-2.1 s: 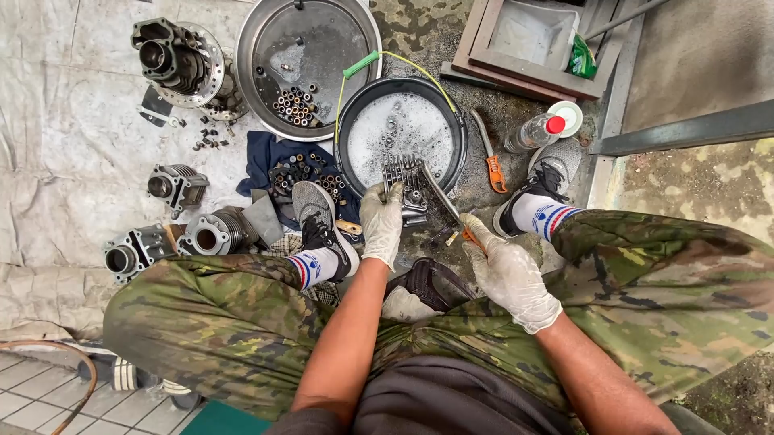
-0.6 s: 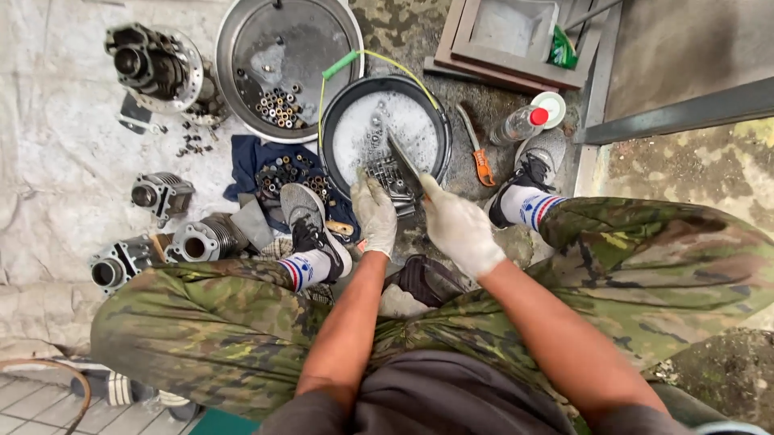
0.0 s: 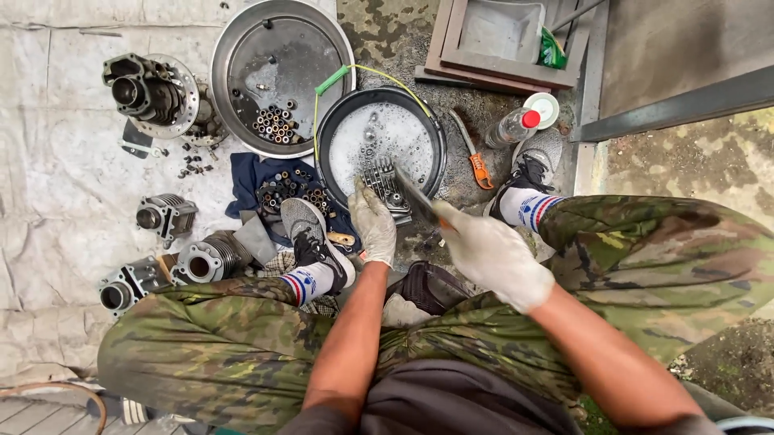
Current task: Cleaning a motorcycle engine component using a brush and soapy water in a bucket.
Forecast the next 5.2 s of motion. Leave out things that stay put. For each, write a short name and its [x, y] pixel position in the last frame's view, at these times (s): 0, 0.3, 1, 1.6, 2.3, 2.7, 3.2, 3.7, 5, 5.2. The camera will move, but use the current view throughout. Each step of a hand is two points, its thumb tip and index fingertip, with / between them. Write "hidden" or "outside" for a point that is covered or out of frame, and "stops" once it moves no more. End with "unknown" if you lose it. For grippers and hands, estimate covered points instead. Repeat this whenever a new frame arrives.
finned metal engine cylinder: [386, 190] [383, 193] [385, 191] [379, 183] [366, 201] [368, 192] [372, 195] [374, 207] [378, 203] [377, 199]
wire brush with orange handle: [423, 202] [425, 197] [421, 155] [431, 165] [400, 201] [401, 190] [420, 210] [420, 225] [423, 223] [403, 186]
left hand: [368, 196]/[359, 182] [364, 192]/[355, 180] [359, 191]/[355, 178] [354, 180]/[350, 174] [349, 206]/[337, 190] [352, 195]/[339, 184] [354, 196]/[347, 183] [358, 213]/[348, 192] [363, 205]/[356, 194] [364, 202]/[354, 193]
right hand: [446, 230]/[433, 209] [444, 230]/[436, 206] [431, 180]/[428, 157] [437, 192]/[433, 176] [417, 237]/[407, 211] [421, 218]/[414, 199] [442, 243]/[434, 223] [446, 263]/[441, 235] [446, 258]/[439, 233] [422, 219]/[417, 198]

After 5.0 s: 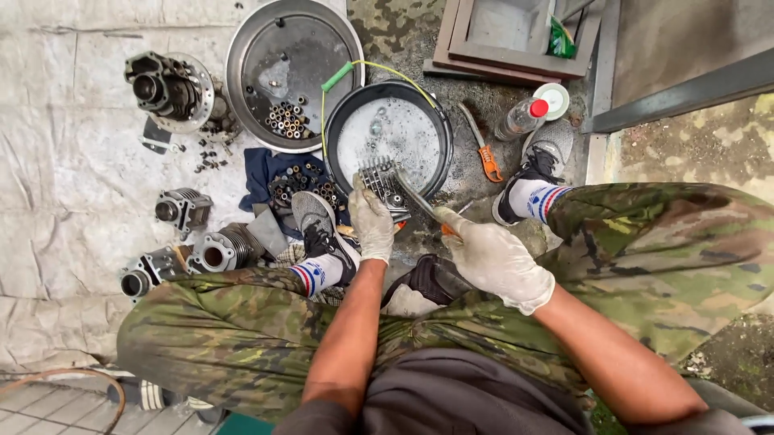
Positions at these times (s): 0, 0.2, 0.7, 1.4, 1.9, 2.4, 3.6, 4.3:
finned metal engine cylinder: [385, 191] [384, 187] [376, 194] [388, 194] [384, 191] [388, 197] [380, 207] [391, 198]
wire brush with orange handle: [427, 207] [407, 171] [434, 176] [429, 130] [401, 145] [399, 143] [366, 144] [427, 155]
left hand: [370, 193]/[363, 183] [371, 189]/[361, 181] [348, 197]/[357, 200] [400, 214]/[365, 203] [351, 201]/[329, 187] [393, 206]/[367, 197] [389, 204]/[336, 194] [387, 191]/[372, 189]
right hand: [449, 240]/[443, 217] [425, 203]/[421, 182] [445, 208]/[446, 181] [430, 162]/[433, 143] [406, 171]/[412, 154] [403, 167]/[408, 150] [390, 174]/[387, 147] [428, 176]/[434, 171]

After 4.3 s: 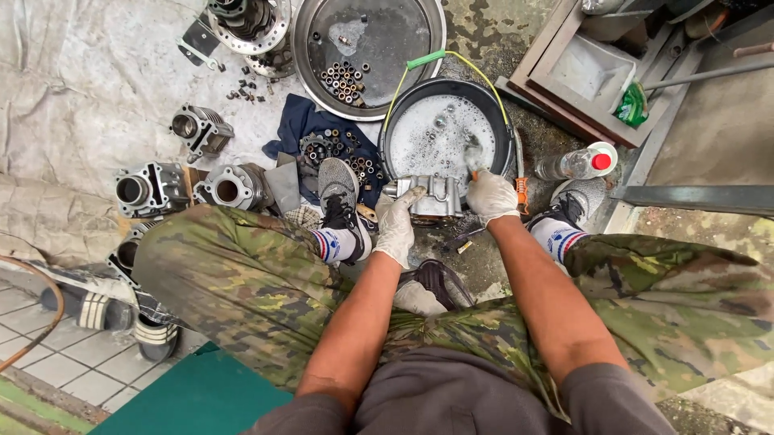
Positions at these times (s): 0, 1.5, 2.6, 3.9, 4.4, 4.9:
finned metal engine cylinder: [429, 196] [456, 195] [464, 197] [470, 195] [471, 196] [474, 191]
wire brush with orange handle: [474, 167] [477, 206] [497, 191] [491, 220] [493, 200] [488, 206]
left hand: [430, 188]/[412, 180] [461, 187]/[438, 181] [468, 190]/[445, 179] [476, 187]/[450, 177] stops
right hand: [469, 187]/[474, 184] [480, 250]/[484, 220] [506, 224]/[512, 198] [507, 277]/[504, 237] [501, 235]/[506, 212] [491, 244]/[489, 215]

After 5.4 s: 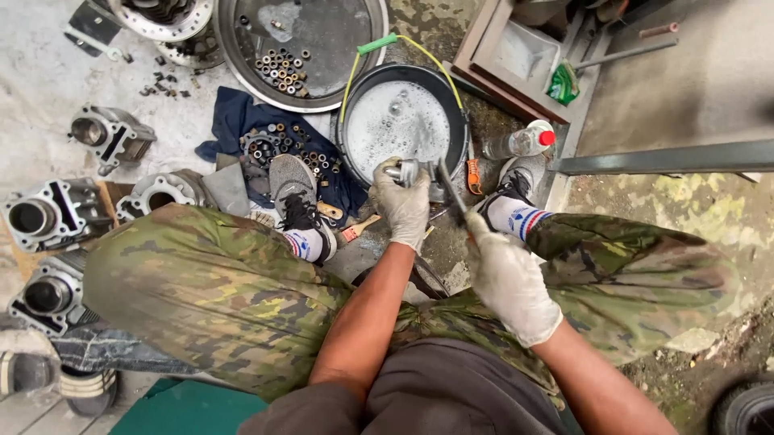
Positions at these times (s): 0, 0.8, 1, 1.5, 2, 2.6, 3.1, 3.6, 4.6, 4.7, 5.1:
wire brush with orange handle: [458, 203] [466, 202] [470, 175] [484, 195] [474, 197] [476, 194] [472, 186] [472, 180] [470, 192] [470, 203] [469, 180]
left hand: [435, 171]/[414, 164] [435, 175]/[412, 161] [435, 177]/[412, 162] [420, 168]/[396, 160] [427, 165]/[403, 160] [430, 171]/[410, 162] [425, 165]/[401, 159] [432, 170]/[408, 159] [422, 160]/[399, 153] [425, 166]/[402, 154] [422, 160]/[397, 152]
right hand: [474, 249]/[474, 218] [477, 237]/[470, 217] [473, 208]/[468, 188] [502, 227]/[493, 207] [485, 225]/[480, 209] [493, 226]/[485, 209] [490, 226]/[479, 199] [488, 213]/[479, 193] [492, 229]/[481, 211] [500, 256]/[477, 233] [487, 212]/[476, 187]

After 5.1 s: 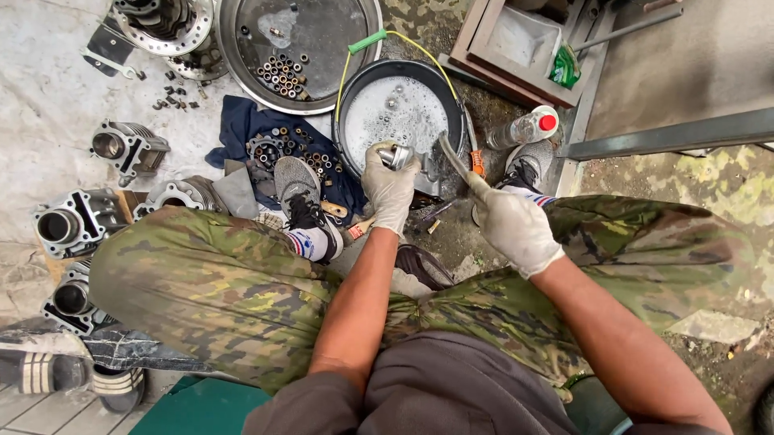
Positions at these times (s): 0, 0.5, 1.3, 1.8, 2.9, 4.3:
finned metal engine cylinder: [417, 167] [417, 169] [407, 169] [401, 171] [406, 173] [398, 177]
wire brush with orange handle: [462, 170] [463, 188] [455, 194] [448, 172] [486, 190] [453, 189]
left hand: [418, 153]/[394, 147] [421, 156]/[398, 148] [411, 153]/[388, 148] [403, 148]/[383, 147] [406, 150]/[385, 146] [403, 155]/[383, 150]
right hand: [482, 202]/[471, 177] [491, 228]/[478, 204] [482, 238]/[469, 206] [460, 205]/[455, 176] [505, 225]/[502, 202] [465, 226]/[457, 199]

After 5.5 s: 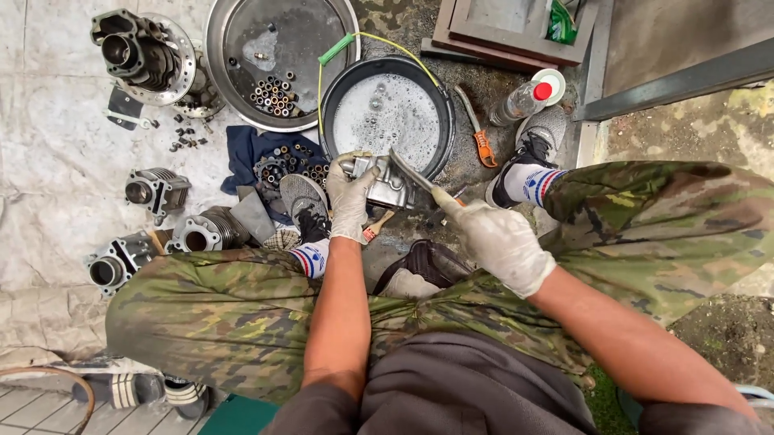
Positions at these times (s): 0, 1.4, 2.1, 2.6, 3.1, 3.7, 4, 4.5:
finned metal engine cylinder: [386, 182] [395, 177] [404, 176] [397, 179] [402, 178] [399, 180] [395, 180] [393, 174]
wire brush with orange handle: [427, 185] [443, 198] [451, 185] [438, 200] [437, 194] [443, 200] [437, 201] [449, 162]
left hand: [380, 165]/[354, 156] [389, 159]/[368, 154] [400, 158]/[378, 152] [395, 162]/[375, 157] [398, 159]/[375, 154] [392, 161]/[370, 155] [387, 163]/[365, 158] [391, 181]/[358, 162]
right hand: [469, 224]/[443, 187] [473, 239]/[457, 205] [467, 226]/[458, 189] [469, 246]/[457, 207] [457, 236]/[458, 222] [464, 248]/[459, 220] [459, 245]/[454, 214] [453, 156]/[462, 173]

